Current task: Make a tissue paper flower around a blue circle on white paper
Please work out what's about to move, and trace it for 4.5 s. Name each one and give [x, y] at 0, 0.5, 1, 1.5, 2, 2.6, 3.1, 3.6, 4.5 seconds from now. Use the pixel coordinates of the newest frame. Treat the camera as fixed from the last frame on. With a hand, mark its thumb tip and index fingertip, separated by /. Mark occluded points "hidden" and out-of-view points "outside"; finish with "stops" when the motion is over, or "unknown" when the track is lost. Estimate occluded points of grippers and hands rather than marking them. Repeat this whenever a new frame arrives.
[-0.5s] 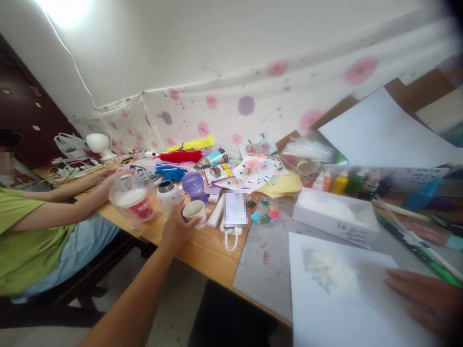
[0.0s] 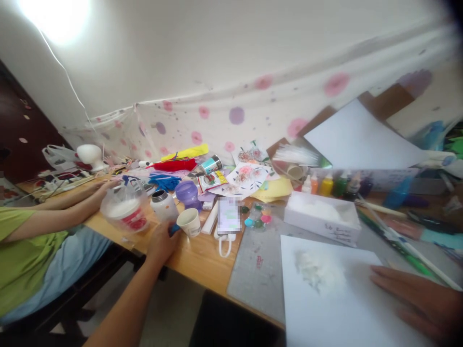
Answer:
blue clay in plastic wrap: [174, 229] [240, 220] [352, 249] [344, 249] [346, 250] [346, 252] [344, 249] [344, 252] [342, 254]
left hand: [179, 229]/[176, 224] [239, 224]/[230, 205] [352, 259]/[350, 235] [351, 253]/[347, 246] [352, 250]/[348, 244] [337, 242]/[352, 242] [356, 256]/[358, 249] [358, 272]/[354, 253] [359, 274]/[357, 266]

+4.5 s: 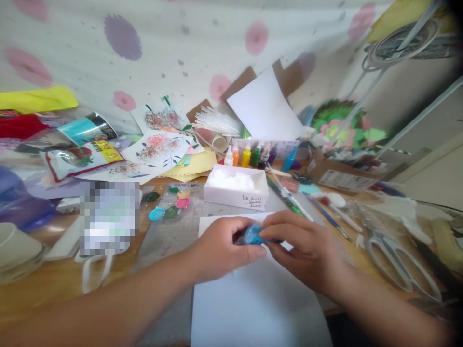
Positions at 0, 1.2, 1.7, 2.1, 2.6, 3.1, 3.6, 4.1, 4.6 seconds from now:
blue clay in plastic wrap: [252, 235] [247, 231] [254, 233] [247, 231] [243, 227] [245, 222] [244, 233] stops
left hand: [266, 253]/[264, 241] [264, 241]/[262, 234] [272, 246]/[260, 232] [267, 242]/[258, 236] [261, 229]/[255, 233] [259, 228]/[258, 227] [264, 245]/[254, 209] [259, 239]/[257, 230] [260, 244]/[264, 238]
right hand: [270, 239]/[260, 240] [298, 242]/[301, 243] [292, 255]/[290, 240] [266, 245]/[260, 237] [265, 241]/[259, 236] [270, 238]/[260, 229] [271, 235]/[264, 240] [268, 239]/[253, 232] [270, 241]/[255, 234]

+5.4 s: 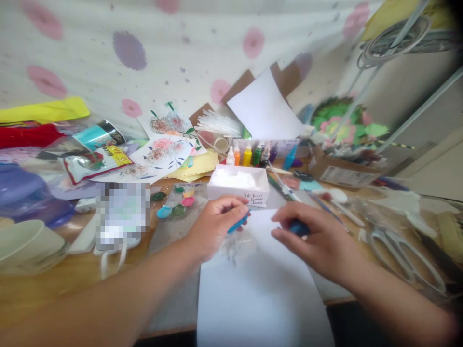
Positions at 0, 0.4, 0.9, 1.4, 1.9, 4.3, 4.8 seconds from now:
blue clay in plastic wrap: [237, 224] [235, 219] [248, 228] [277, 293] [267, 292] outside outside
small piece of blue clay: [298, 228] [272, 248] [299, 250] hidden hidden hidden outside
left hand: [248, 207]/[249, 210] [240, 211]/[245, 195] [253, 221]/[252, 193] [293, 286]/[299, 229] [277, 297]/[263, 265] unknown
right hand: [277, 230]/[277, 224] [255, 247]/[242, 212] [272, 252]/[264, 239] [297, 269]/[298, 280] [285, 269]/[290, 276] unknown

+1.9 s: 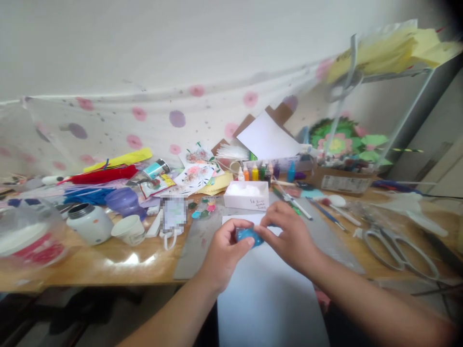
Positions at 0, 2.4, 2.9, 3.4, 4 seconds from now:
blue clay in plastic wrap: [249, 237] [110, 251] stops
small piece of blue clay: hidden hidden [249, 249] [278, 240] [302, 233]

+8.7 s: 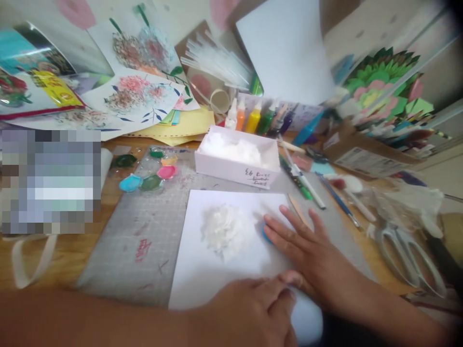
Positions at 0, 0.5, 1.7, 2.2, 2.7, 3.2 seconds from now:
left hand: [294, 325]/[292, 306] [296, 331]/[289, 317] [295, 333]/[285, 322] [298, 330]/[286, 314] [292, 326]/[280, 313] [295, 324]/[283, 311]
right hand: [277, 280]/[265, 232] [283, 282]/[266, 237] [295, 276]/[280, 231] [285, 261]/[271, 224] [273, 269]/[262, 231] [278, 266]/[264, 231]

